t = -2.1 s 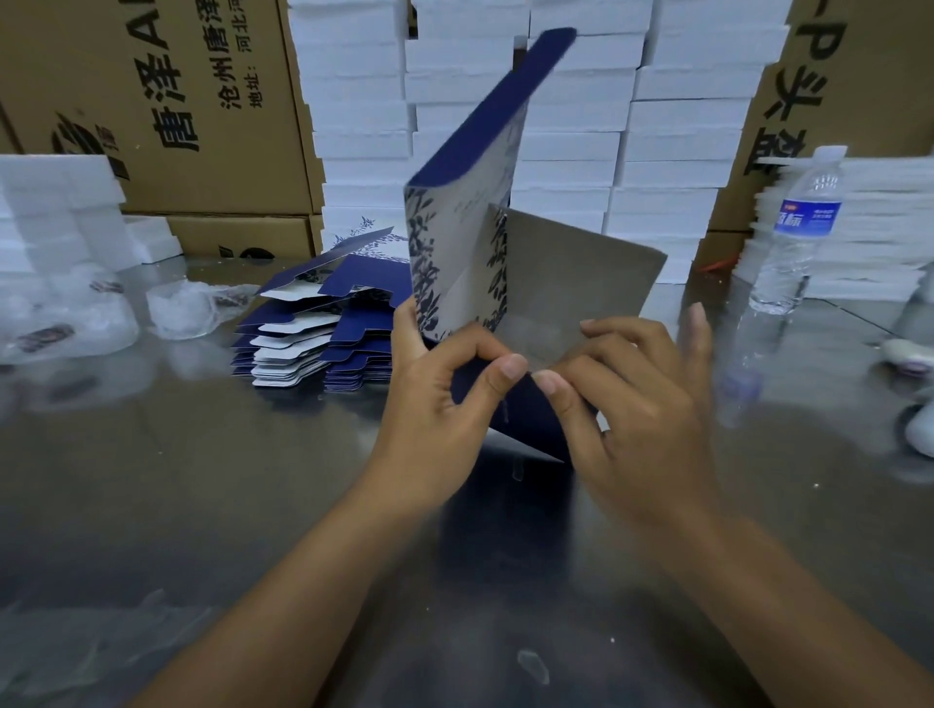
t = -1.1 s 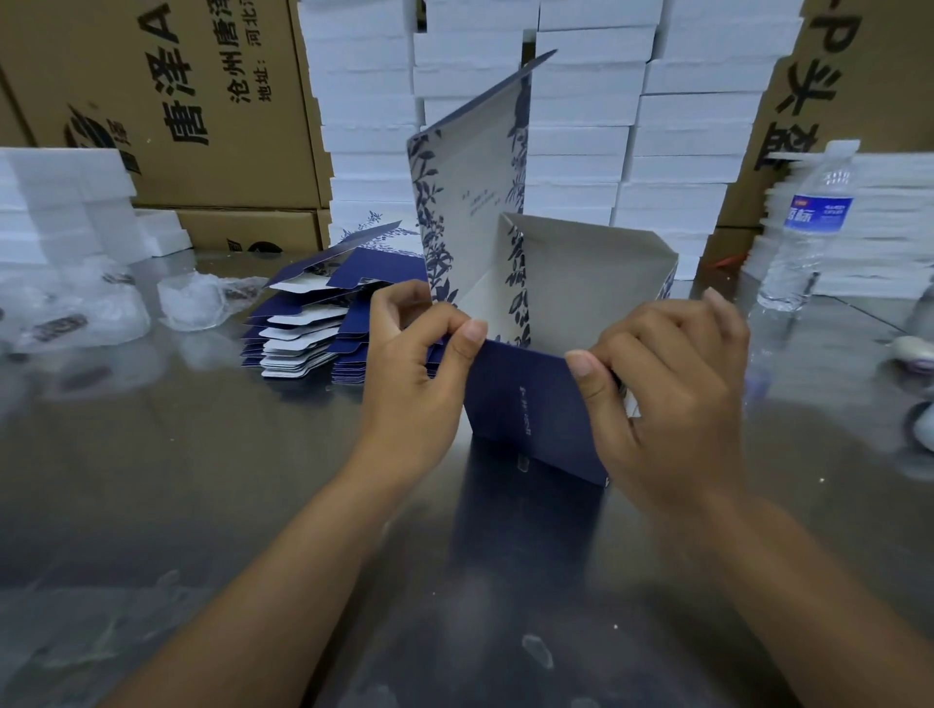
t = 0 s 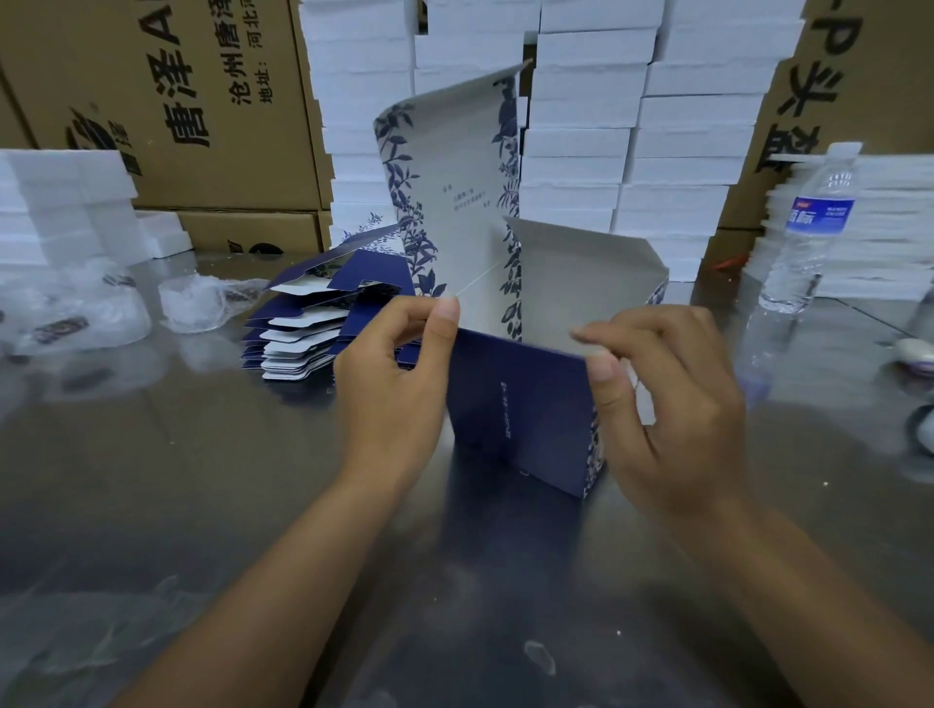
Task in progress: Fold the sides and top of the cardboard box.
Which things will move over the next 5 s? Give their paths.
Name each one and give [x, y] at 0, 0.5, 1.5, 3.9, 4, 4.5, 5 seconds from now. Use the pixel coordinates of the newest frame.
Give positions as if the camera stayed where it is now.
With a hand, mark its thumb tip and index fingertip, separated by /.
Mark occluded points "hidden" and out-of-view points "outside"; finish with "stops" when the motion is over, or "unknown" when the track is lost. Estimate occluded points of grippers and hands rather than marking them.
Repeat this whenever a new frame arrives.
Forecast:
blue and white floral cardboard box: [537, 368] [522, 389] [530, 418] [585, 460] stops
left hand: [445, 297]/[461, 322] [436, 296]/[439, 268] [451, 324]/[468, 281] [470, 337]/[477, 318] [510, 317]/[500, 276] [489, 325]/[519, 326] [503, 334]/[534, 313]
right hand: [606, 336]/[585, 326] [628, 310]/[612, 357] [606, 339]/[665, 392] [661, 314]/[669, 340] [663, 308]/[661, 340] [647, 306]/[636, 326] [557, 305]/[569, 340]

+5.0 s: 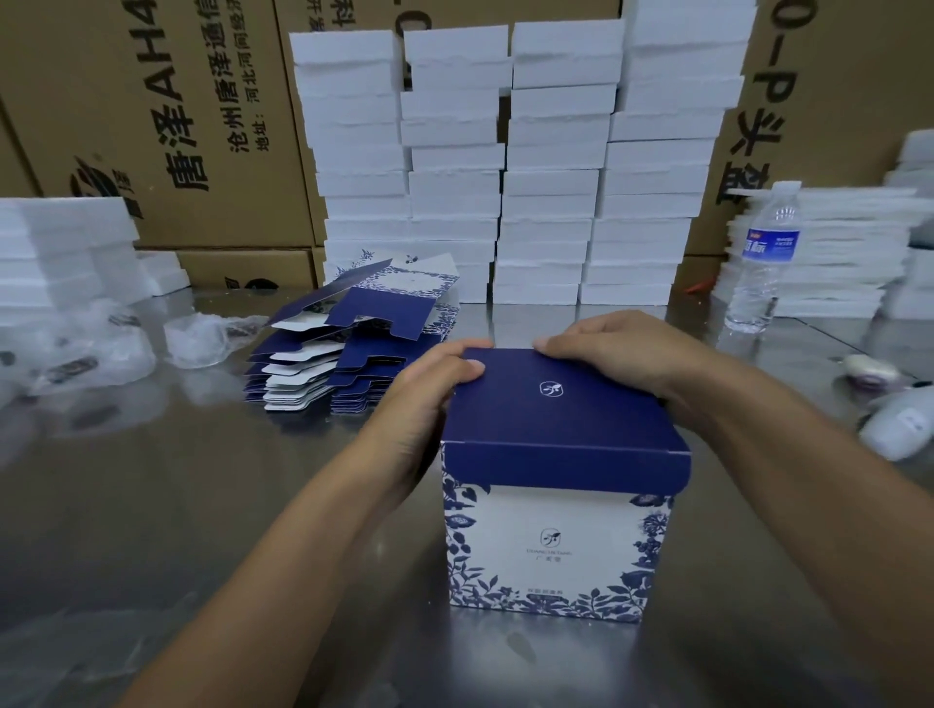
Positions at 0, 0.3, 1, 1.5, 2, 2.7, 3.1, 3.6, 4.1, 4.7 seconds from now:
blue and white floral cardboard box: [558, 479] [556, 473] [555, 471] [558, 469] [555, 468] [533, 440] [526, 432] [527, 428] stops
left hand: [482, 365]/[508, 347] [534, 349]/[528, 361] [502, 345]/[501, 359] [481, 342]/[493, 362] [483, 344]/[482, 367] [518, 418]/[512, 404] [515, 399]/[511, 399] [488, 401]/[495, 382] [468, 396]/[473, 402] [454, 397]/[461, 398]
right hand: [528, 339]/[540, 368] [528, 340]/[537, 362] [546, 332]/[553, 364] [560, 335]/[576, 366] [597, 341]/[588, 376] [550, 375]/[558, 400] [543, 394]/[542, 396] [569, 400]/[564, 380] [598, 398]/[592, 371] [602, 379]/[591, 376]

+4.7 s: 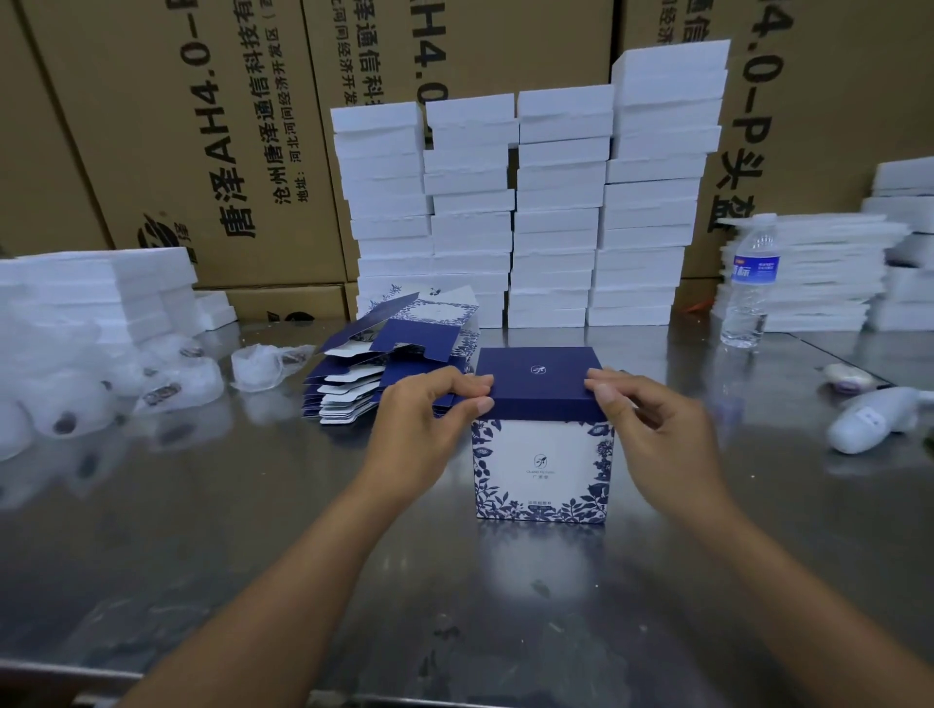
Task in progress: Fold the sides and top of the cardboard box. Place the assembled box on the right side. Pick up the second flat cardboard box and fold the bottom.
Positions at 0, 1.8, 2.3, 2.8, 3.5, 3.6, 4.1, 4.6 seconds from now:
blue and white floral cardboard box: [541, 432] [629, 306] stops
blue and white floral cardboard box: [409, 323] [409, 323] hidden hidden [516, 375] [515, 376] [514, 387] [520, 398]

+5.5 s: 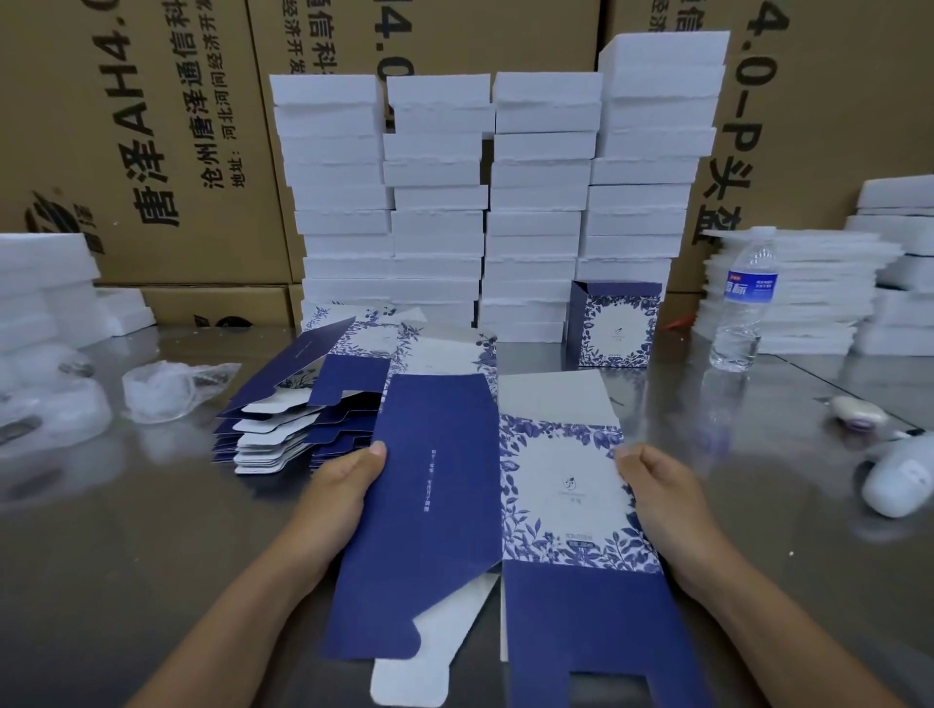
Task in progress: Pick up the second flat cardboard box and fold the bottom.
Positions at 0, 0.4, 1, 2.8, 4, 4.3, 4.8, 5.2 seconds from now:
blue and white floral cardboard box: [499, 504] [493, 511] [494, 517] [513, 535] [532, 496] [508, 482] [511, 472] [514, 453]
left hand: [381, 439]/[417, 457] [375, 428]/[412, 448] [369, 419]/[406, 443] [422, 468]/[411, 448] [394, 433]/[428, 452] [376, 426]/[412, 446] [389, 431]/[420, 443] [382, 417]/[416, 435]
right hand: [612, 445]/[606, 475] [601, 454]/[600, 487] [605, 449]/[584, 478] [624, 430]/[597, 456] [623, 436]/[611, 473] [613, 440]/[596, 480] [619, 434]/[606, 475] [623, 437]/[599, 473]

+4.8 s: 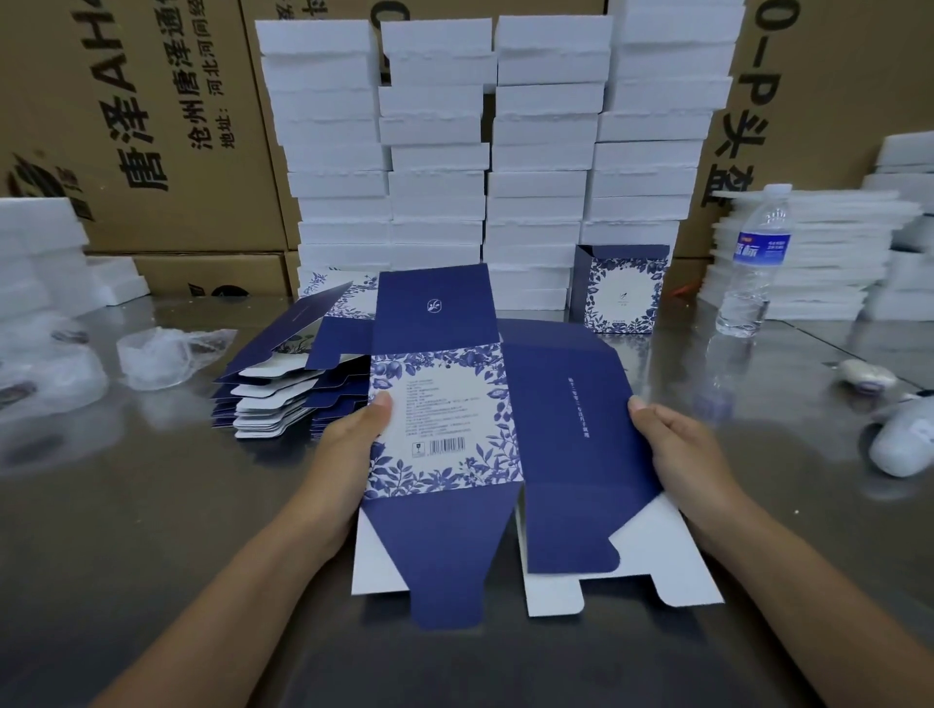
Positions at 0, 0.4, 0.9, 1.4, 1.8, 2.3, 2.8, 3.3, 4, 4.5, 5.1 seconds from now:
blue and white floral cardboard box: [515, 434] [519, 414] [502, 387] [510, 369] [496, 391] [516, 391] [493, 376] [486, 388] [473, 397] [501, 397] [523, 378]
left hand: [391, 392]/[422, 405] [382, 378]/[418, 397] [382, 390]/[411, 398] [394, 393]/[421, 395] [396, 388]/[429, 389] [451, 472]/[466, 412] [476, 463]/[433, 380] [468, 450]/[423, 372] [455, 430]/[421, 398] [439, 422]/[446, 400] [472, 425]/[450, 382]
right hand: [625, 395]/[611, 438] [630, 398]/[604, 434] [619, 400]/[607, 452] [624, 393]/[602, 436] [596, 410]/[620, 468] [540, 456]/[570, 362] [576, 407]/[537, 427] [594, 404]/[585, 469] [556, 422]/[524, 441] [539, 450]/[559, 389] [576, 409]/[584, 470]

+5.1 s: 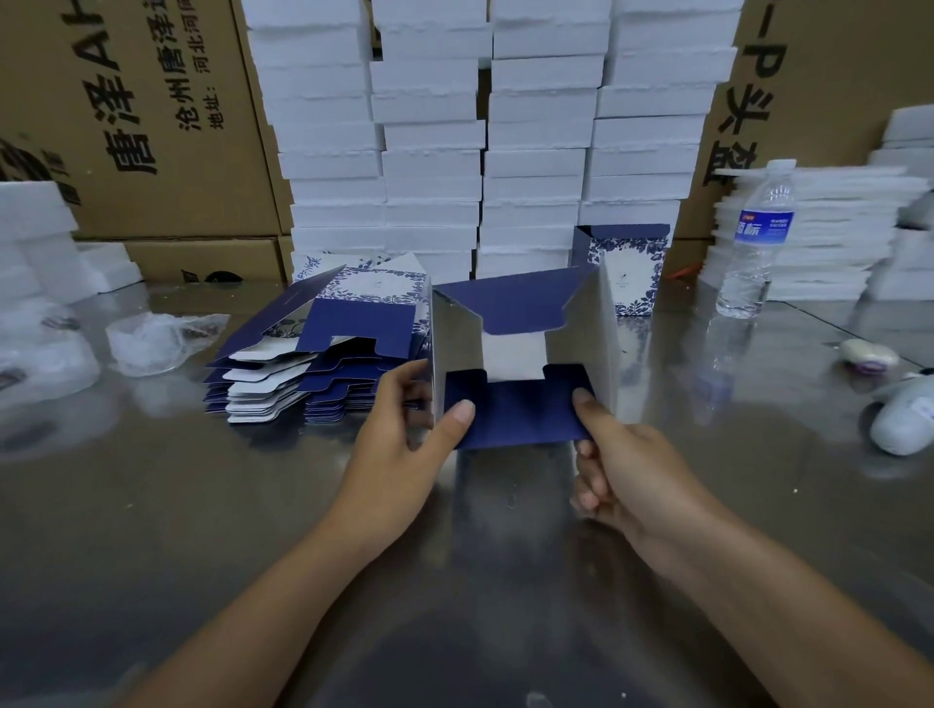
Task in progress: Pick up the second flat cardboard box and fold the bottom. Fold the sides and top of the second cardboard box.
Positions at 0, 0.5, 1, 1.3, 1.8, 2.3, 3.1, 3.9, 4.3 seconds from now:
blue and white floral cardboard box: [518, 358] [510, 321] [508, 325] [504, 328] [499, 339] [516, 343] [498, 379] [514, 390] [513, 389]
left hand: [465, 405]/[443, 362] [465, 396]/[442, 451] [487, 416]/[475, 457] [496, 415]/[486, 462] [500, 424]/[498, 467] [473, 402]/[482, 453] [489, 409]/[426, 309] [469, 397]/[461, 346] [464, 388]/[457, 340]
right hand: [572, 389]/[580, 451] [546, 385]/[556, 454] [523, 399]/[547, 474] [519, 417]/[551, 475] [525, 406]/[548, 470] [544, 397]/[573, 455] [517, 456]/[568, 323] [592, 384]/[584, 405] [573, 413]/[600, 458]

